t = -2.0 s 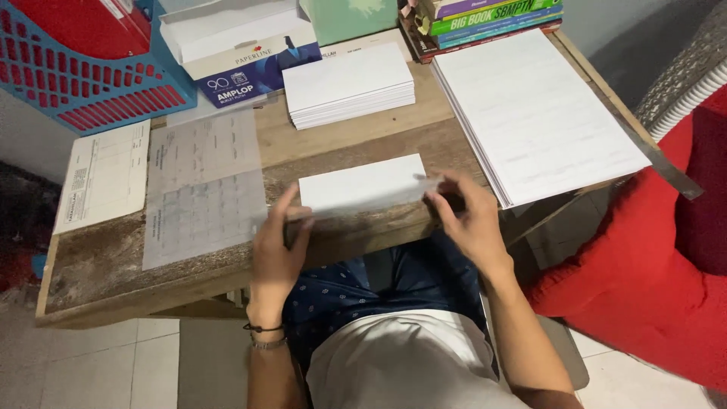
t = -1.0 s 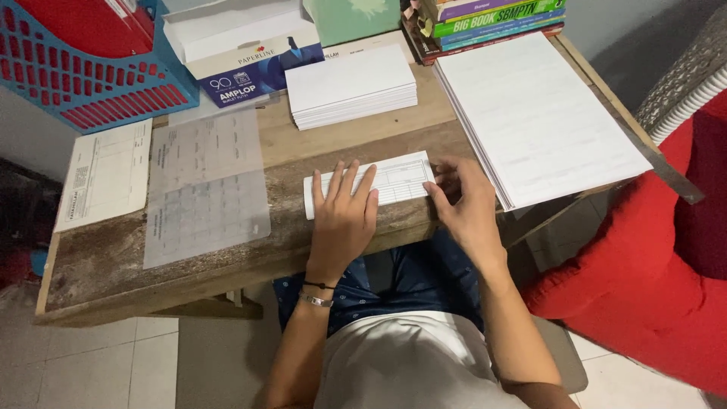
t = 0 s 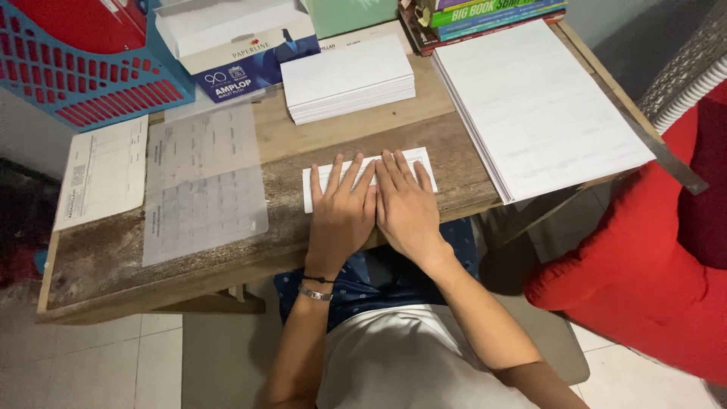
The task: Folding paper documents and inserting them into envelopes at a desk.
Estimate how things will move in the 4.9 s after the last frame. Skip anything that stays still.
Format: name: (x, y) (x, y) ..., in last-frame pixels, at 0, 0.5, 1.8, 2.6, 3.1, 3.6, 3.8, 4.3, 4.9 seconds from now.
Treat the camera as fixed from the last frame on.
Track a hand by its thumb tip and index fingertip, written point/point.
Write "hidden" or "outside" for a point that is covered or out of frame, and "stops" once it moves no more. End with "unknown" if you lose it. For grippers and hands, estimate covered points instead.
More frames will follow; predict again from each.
left hand: (374, 190)/(376, 166) (355, 185)/(345, 159) (311, 207)/(302, 209) (321, 210)/(307, 210) (320, 210)/(309, 210) (320, 208)/(309, 212) (319, 205)/(307, 193) (368, 180)/(374, 159) (328, 197)/(335, 166)
right hand: (376, 190)/(375, 163) (377, 189)/(375, 162) (376, 184)/(374, 162) (377, 185)/(376, 162) (374, 185)/(375, 162) (373, 185)/(375, 164) (373, 185)/(376, 164) (371, 186)/(373, 164) (410, 183)/(407, 161)

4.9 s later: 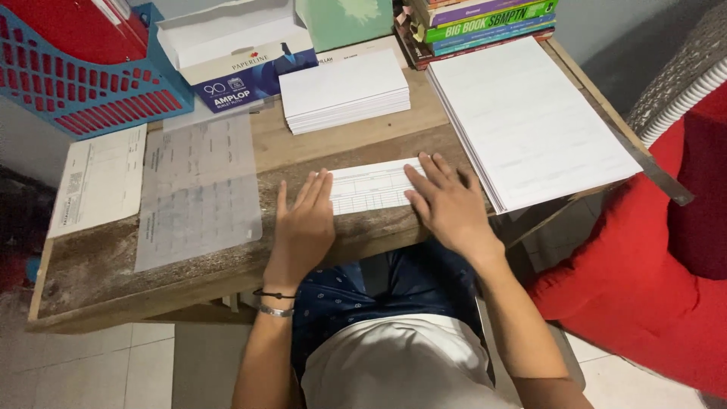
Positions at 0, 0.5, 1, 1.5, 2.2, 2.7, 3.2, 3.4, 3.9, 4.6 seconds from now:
folded printed paper form: (370, 187) (368, 189) (369, 187) (369, 188) (368, 192) (377, 228) (391, 181) stops
left hand: (326, 207)/(333, 176) (308, 213)/(323, 179) (309, 213)/(323, 179) (310, 214)/(324, 180) (312, 215)/(327, 186) (307, 204)/(318, 182) (310, 204)/(320, 186) (317, 204)/(320, 191) (238, 103)/(237, 75) (228, 68)/(224, 53)
right hand: (407, 194)/(404, 172) (425, 193)/(413, 174) (428, 193)/(416, 175) (429, 193)/(415, 173) (375, 207)/(369, 184) (396, 253)/(371, 215) (411, 191)/(387, 174) (409, 200)/(384, 176) (407, 199)/(381, 168) (410, 198)/(384, 164)

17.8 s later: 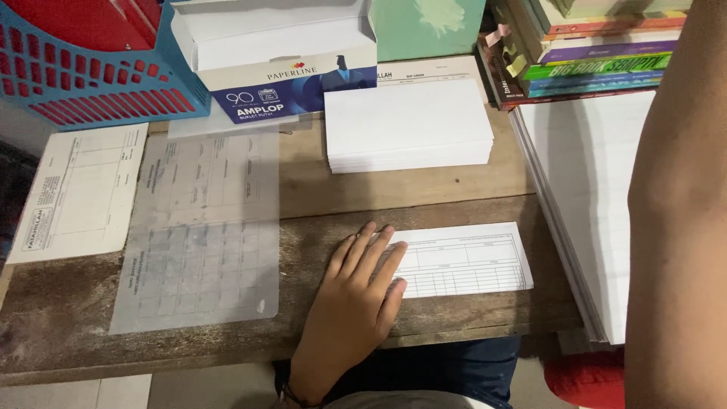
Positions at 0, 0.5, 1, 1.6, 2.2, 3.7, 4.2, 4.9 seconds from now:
folded printed paper form: (445, 261) (445, 269) (438, 285) (424, 294) (432, 289) (475, 370) (408, 64) (442, 64)
white envelope: hidden hidden hidden hidden (281, 40) (230, 38) (302, 126) (336, 81)
left hand: (404, 283)/(404, 245) (401, 287)/(404, 252) (398, 301)/(387, 256) (265, 105)/(306, 74) (248, 62)/(251, 67) (131, 5)/outside (285, 118)/(356, 94) (315, 105)/(219, 56)

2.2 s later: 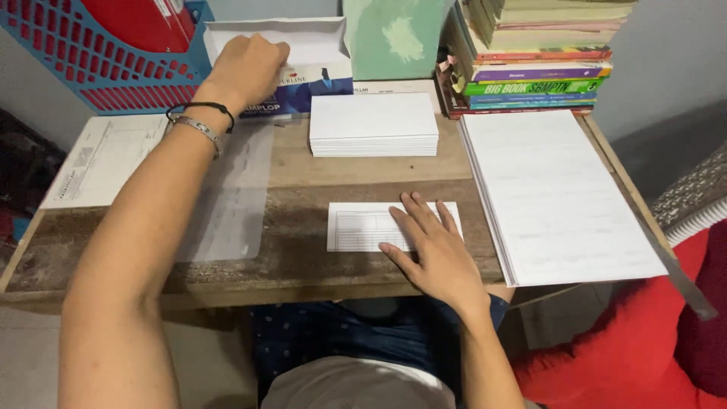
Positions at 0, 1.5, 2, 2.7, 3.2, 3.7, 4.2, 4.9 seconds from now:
folded printed paper form: (394, 227) (417, 267) (375, 49) (396, 49) (370, 70) (381, 85) (376, 91) (357, 83)
white envelope: (293, 48) (260, 28) (302, 79) (328, 59) (326, 81) (325, 74) (322, 82) (309, 106)
left hand: (267, 62)/(268, 66) (202, 1)/outside (292, 66)/(340, 64) (313, 78)/(252, 38) (335, 98)/(285, 39) (309, 100)/(265, 44) (317, 98)/(277, 44) (281, 74)/(257, 39)
right hand: (384, 248)/(392, 209) (442, 272)/(435, 244) (377, 85)/(359, 69) (368, 72)/(370, 99) (342, 97)/(341, 114) (339, 101)/(343, 112) (341, 105)/(337, 104) (342, 114)/(339, 119)

